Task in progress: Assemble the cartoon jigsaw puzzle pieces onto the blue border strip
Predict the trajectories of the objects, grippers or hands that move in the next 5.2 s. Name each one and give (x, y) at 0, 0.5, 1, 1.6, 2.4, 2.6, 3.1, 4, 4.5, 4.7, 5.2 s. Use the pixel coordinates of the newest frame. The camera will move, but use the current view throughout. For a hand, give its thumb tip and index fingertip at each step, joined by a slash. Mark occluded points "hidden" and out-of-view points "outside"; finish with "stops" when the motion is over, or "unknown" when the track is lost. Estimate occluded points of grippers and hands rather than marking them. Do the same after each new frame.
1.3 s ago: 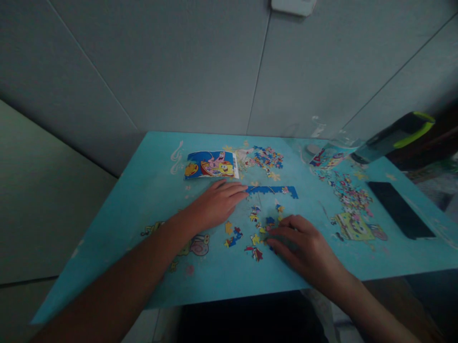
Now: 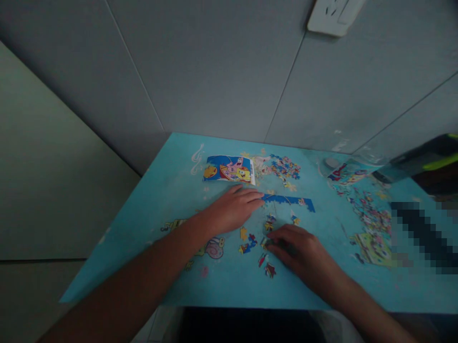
small blue and yellow puzzle piece: (271, 218) (271, 218) (277, 224) (265, 210) stops
right hand: (271, 246)/(267, 242) (273, 246)/(272, 252) (286, 250)/(279, 248) (269, 209)/(266, 211) (269, 210)/(266, 212) (276, 207)/(271, 207) (279, 218)/(266, 213) (283, 211)/(272, 205) (294, 205)/(283, 198) (265, 228)/(257, 222) (247, 240)/(244, 236)

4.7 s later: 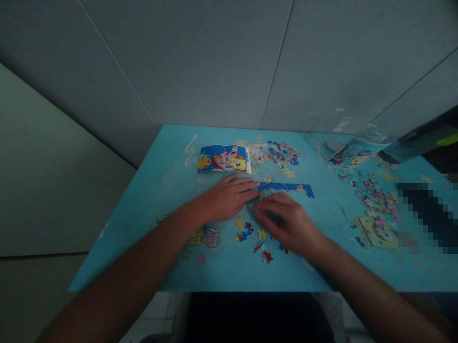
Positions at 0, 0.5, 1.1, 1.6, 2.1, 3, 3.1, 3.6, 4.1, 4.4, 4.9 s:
orange-yellow puzzle piece: (240, 223) (240, 223) (240, 221) (265, 207) stops
right hand: (260, 216)/(253, 210) (244, 229)/(240, 225) (249, 223)/(246, 224) (271, 208)/(268, 207) (267, 212)/(264, 208) (284, 194)/(280, 197) (285, 192)/(282, 195) (297, 185)/(292, 187) (303, 182)/(297, 185) (302, 184)/(297, 186) (287, 207)/(291, 205)

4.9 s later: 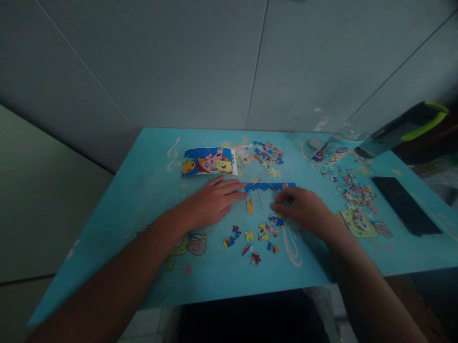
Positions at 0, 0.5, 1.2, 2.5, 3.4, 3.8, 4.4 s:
pink and blue puzzle piece: (273, 218) (273, 218) (273, 218) (271, 218) (263, 210) stops
right hand: (274, 206)/(278, 204) (276, 200)/(277, 201) (276, 200)/(276, 203) (273, 217)/(273, 216) (270, 210)/(266, 212) (273, 204)/(270, 206) (269, 210)/(261, 208)

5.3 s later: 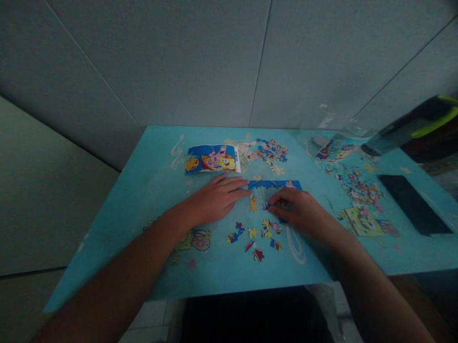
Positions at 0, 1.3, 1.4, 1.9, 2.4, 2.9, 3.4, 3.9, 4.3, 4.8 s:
yellow puzzle piece with blue edge: hidden (267, 215) (267, 215) (267, 215) (267, 215) (267, 215) (267, 215) (267, 215) (255, 215) (255, 216)
right hand: (272, 207)/(270, 206) (307, 178)/(297, 169) (307, 178)/(296, 170) (280, 198)/(280, 198) (280, 198)/(281, 200) (283, 192)/(280, 195) (274, 203)/(277, 201) (271, 203)/(264, 202) (260, 222)/(253, 222) (260, 220)/(258, 215)

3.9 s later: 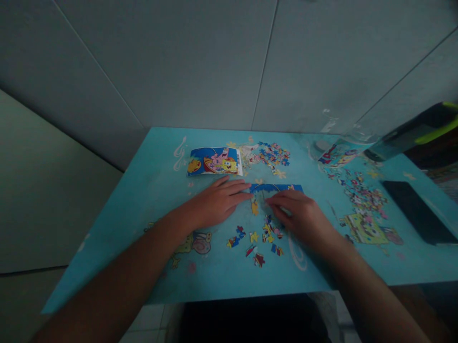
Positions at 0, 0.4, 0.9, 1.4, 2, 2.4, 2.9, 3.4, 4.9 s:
yellow puzzle piece with blue edge: (268, 219) (257, 219) (257, 219) (256, 219) (258, 215) (258, 218) (255, 221) (255, 220) (255, 215)
right hand: (273, 208)/(265, 206) (261, 226)/(254, 226) (261, 224)/(259, 219) (261, 224)/(260, 222) (263, 218)/(262, 219) (263, 219)/(262, 221) (259, 225)/(262, 228) (259, 226)/(262, 226) (262, 220)/(264, 224)

